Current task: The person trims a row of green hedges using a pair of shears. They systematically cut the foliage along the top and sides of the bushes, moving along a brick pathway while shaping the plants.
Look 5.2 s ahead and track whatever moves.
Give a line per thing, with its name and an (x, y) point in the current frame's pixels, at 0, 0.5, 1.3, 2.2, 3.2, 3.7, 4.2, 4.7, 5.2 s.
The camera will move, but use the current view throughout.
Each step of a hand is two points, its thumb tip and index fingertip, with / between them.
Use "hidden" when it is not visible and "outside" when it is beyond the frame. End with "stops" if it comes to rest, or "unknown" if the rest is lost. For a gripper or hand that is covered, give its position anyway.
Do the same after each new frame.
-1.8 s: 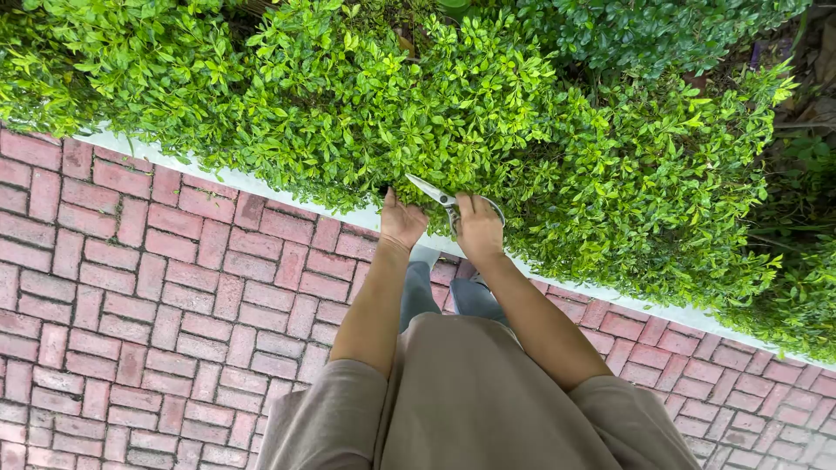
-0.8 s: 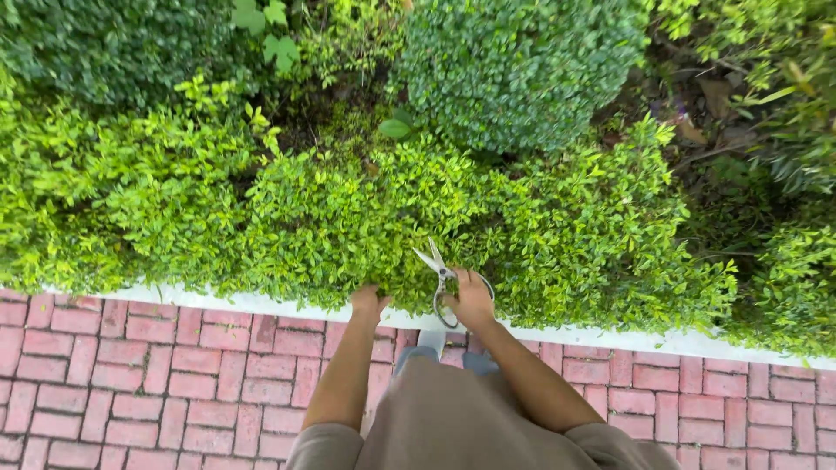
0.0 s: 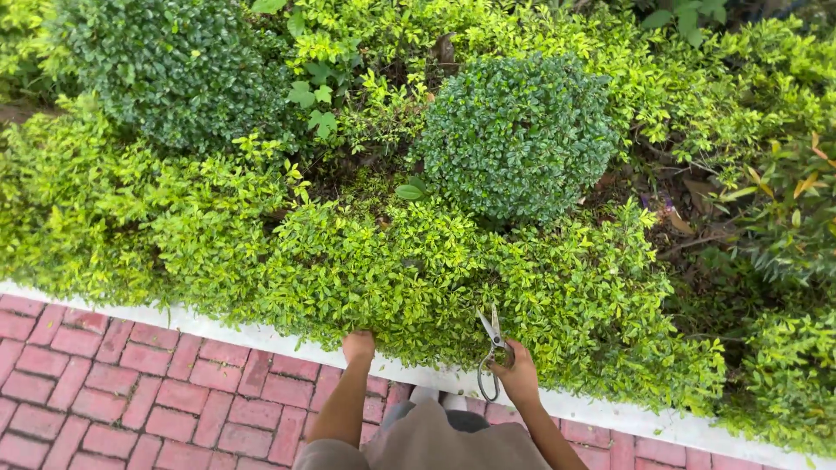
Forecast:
metal garden shears with loop handles: (498, 345) (487, 338) (390, 343) (384, 343) (399, 357) (392, 384) (391, 394) (385, 394) (366, 394)
left hand: (368, 327)/(367, 331) (380, 311)/(384, 316) (348, 332)/(354, 327) (343, 330)/(340, 323) (365, 238)/(368, 240) (337, 367)/(331, 361) (349, 364)/(350, 364) (367, 368)/(366, 363) (356, 370)/(356, 367)
right hand: (491, 365)/(507, 342) (481, 359)/(498, 337) (387, 366)/(401, 336) (384, 365)/(393, 334) (400, 375)/(408, 352) (392, 402)/(400, 375) (394, 417)/(402, 379) (387, 417)/(397, 383) (363, 419)/(376, 385)

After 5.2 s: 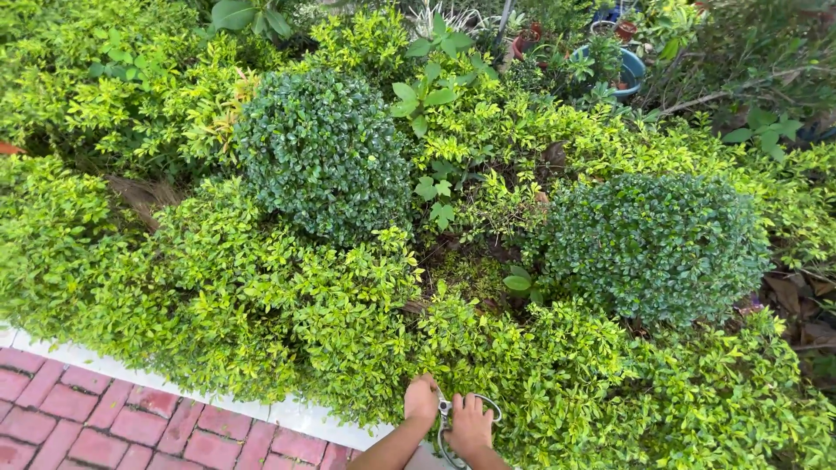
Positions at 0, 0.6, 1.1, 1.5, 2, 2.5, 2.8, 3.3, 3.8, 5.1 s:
metal garden shears with loop handles: (449, 410) (505, 363) (491, 404) (463, 366) (460, 353) (457, 343) (465, 335) (446, 307) (439, 301) (456, 278)
left hand: (434, 390)/(434, 387) (451, 302)/(451, 279) (438, 393)/(440, 378) (424, 354)/(428, 347) (425, 337)/(425, 335) (405, 288)/(405, 283) (417, 302)/(406, 282) (412, 292)/(413, 291) (410, 296)/(411, 291) (424, 272)/(425, 266)
right hand: (448, 435)/(458, 401) (498, 381)/(518, 362) (489, 428)/(503, 399) (469, 384)/(469, 358) (463, 371)/(469, 346) (461, 360)/(466, 340) (464, 356)/(477, 330) (456, 319)/(454, 305) (439, 310)/(441, 301) (452, 287)/(452, 284)

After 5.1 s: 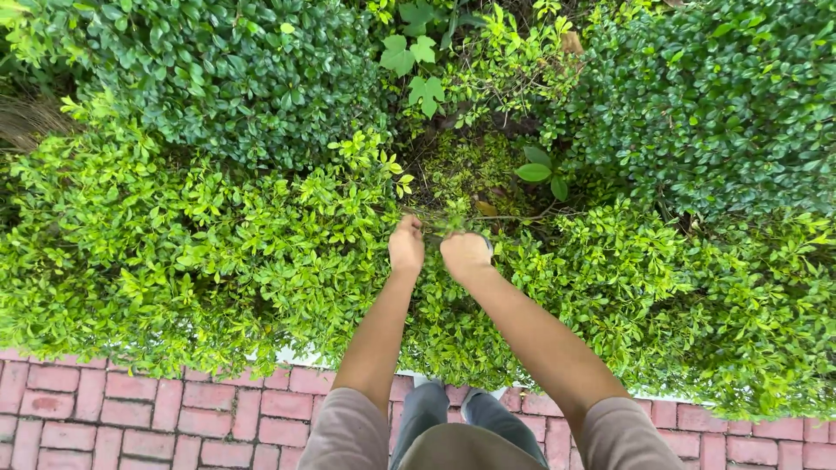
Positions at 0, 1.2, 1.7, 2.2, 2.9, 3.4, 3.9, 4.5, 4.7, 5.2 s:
metal garden shears with loop handles: (460, 240) (542, 366) (528, 374) (519, 397) (515, 385) (541, 381) (525, 372) (536, 368) (531, 373) (534, 386)
left hand: (416, 233)/(416, 225) (482, 389)/(471, 353) (398, 378)/(383, 392) (412, 365)/(422, 358) (449, 360)/(455, 355) (442, 391)/(455, 394) (468, 347)/(492, 344) (467, 356)/(483, 350) (473, 359)/(471, 353) (470, 347)/(461, 346)
right hand: (456, 254)/(455, 248) (544, 393)/(560, 359) (532, 401)/(537, 362) (528, 430)/(526, 385) (515, 416)/(522, 374) (539, 413)/(552, 372) (532, 391)/(534, 365) (534, 393)/(549, 360) (537, 393)/(540, 367) (536, 412)/(547, 379)

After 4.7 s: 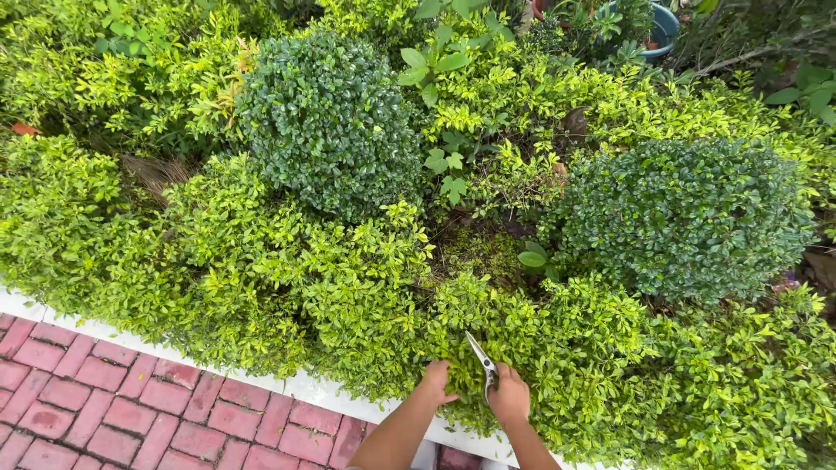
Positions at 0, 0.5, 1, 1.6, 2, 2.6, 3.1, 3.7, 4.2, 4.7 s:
metal garden shears with loop handles: (490, 368) (490, 375) (485, 381) (482, 365) (469, 358) (490, 374) (483, 364) (473, 344) (448, 340) (455, 317)
left hand: (447, 358)/(447, 359) (447, 352)/(440, 353) (453, 359)/(447, 350) (445, 333)/(445, 332) (441, 327)/(439, 326) (467, 340)/(468, 335) (427, 315)/(432, 303) (423, 300)/(430, 299) (430, 288)/(435, 289) (425, 302)/(424, 301)
right hand: (492, 386)/(498, 364) (488, 397)/(501, 371) (490, 404)/(495, 375) (481, 389)/(494, 358) (479, 373)/(478, 352) (483, 398)/(503, 371) (487, 385)/(493, 361) (473, 368)/(487, 338) (457, 357)/(456, 340) (460, 327)/(462, 310)

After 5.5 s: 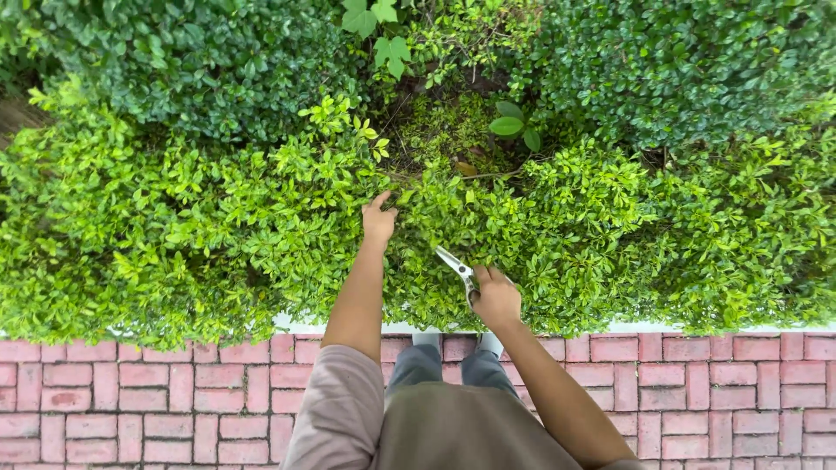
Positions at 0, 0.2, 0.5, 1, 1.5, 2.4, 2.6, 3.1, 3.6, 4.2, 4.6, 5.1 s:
metal garden shears with loop handles: (466, 274) (465, 271) (481, 275) (608, 301) (726, 314) (663, 234) (768, 234) (805, 300) (733, 283) (735, 274) (742, 272) (754, 283)
left hand: (392, 211)/(388, 191) (414, 199)/(414, 188) (432, 235)/(429, 218) (491, 303)/(486, 280) (600, 322)/(600, 308) (632, 314)/(631, 306) (625, 306)/(618, 296) (667, 274)/(689, 260) (652, 280)/(669, 268) (658, 280)/(679, 265) (656, 276)/(679, 261) (665, 274)/(688, 266)
right hand: (474, 293)/(477, 270) (473, 294)/(477, 268) (474, 300)/(495, 269) (600, 330)/(621, 300) (715, 342)/(740, 313) (671, 242)/(667, 231) (770, 253)/(767, 233) (804, 328)/(812, 294) (739, 304)/(734, 282) (737, 289)/(735, 269) (750, 288)/(744, 262) (763, 309)/(769, 277)

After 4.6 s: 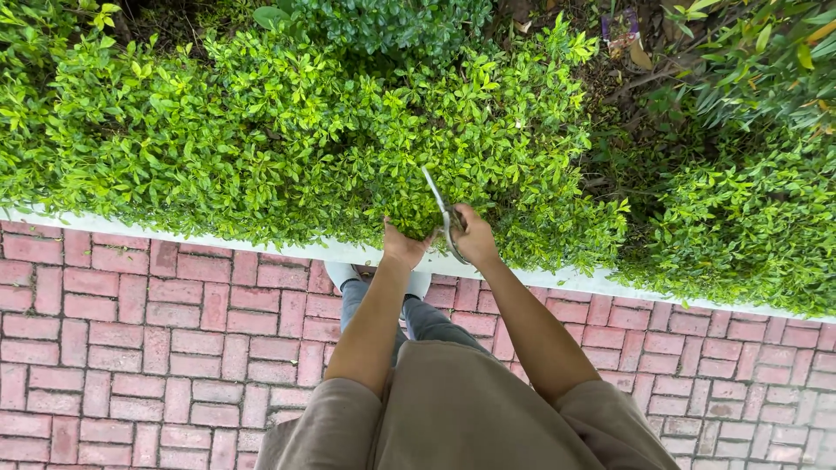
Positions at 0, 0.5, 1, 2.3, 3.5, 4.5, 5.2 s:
metal garden shears with loop handles: (449, 215) (452, 226) (454, 227) (443, 229) (408, 217) (415, 232) (504, 213)
left hand: (387, 214)/(414, 204) (395, 213)/(422, 210) (389, 214)/(416, 207) (390, 214)/(365, 208) (371, 201)/(370, 193) (382, 220)/(379, 217) (440, 180)/(443, 171)
right hand: (451, 231)/(454, 207) (456, 250)/(463, 221) (462, 246)/(464, 223) (449, 247)/(451, 229) (424, 227)/(418, 208) (423, 242)/(424, 221) (497, 233)/(513, 210)

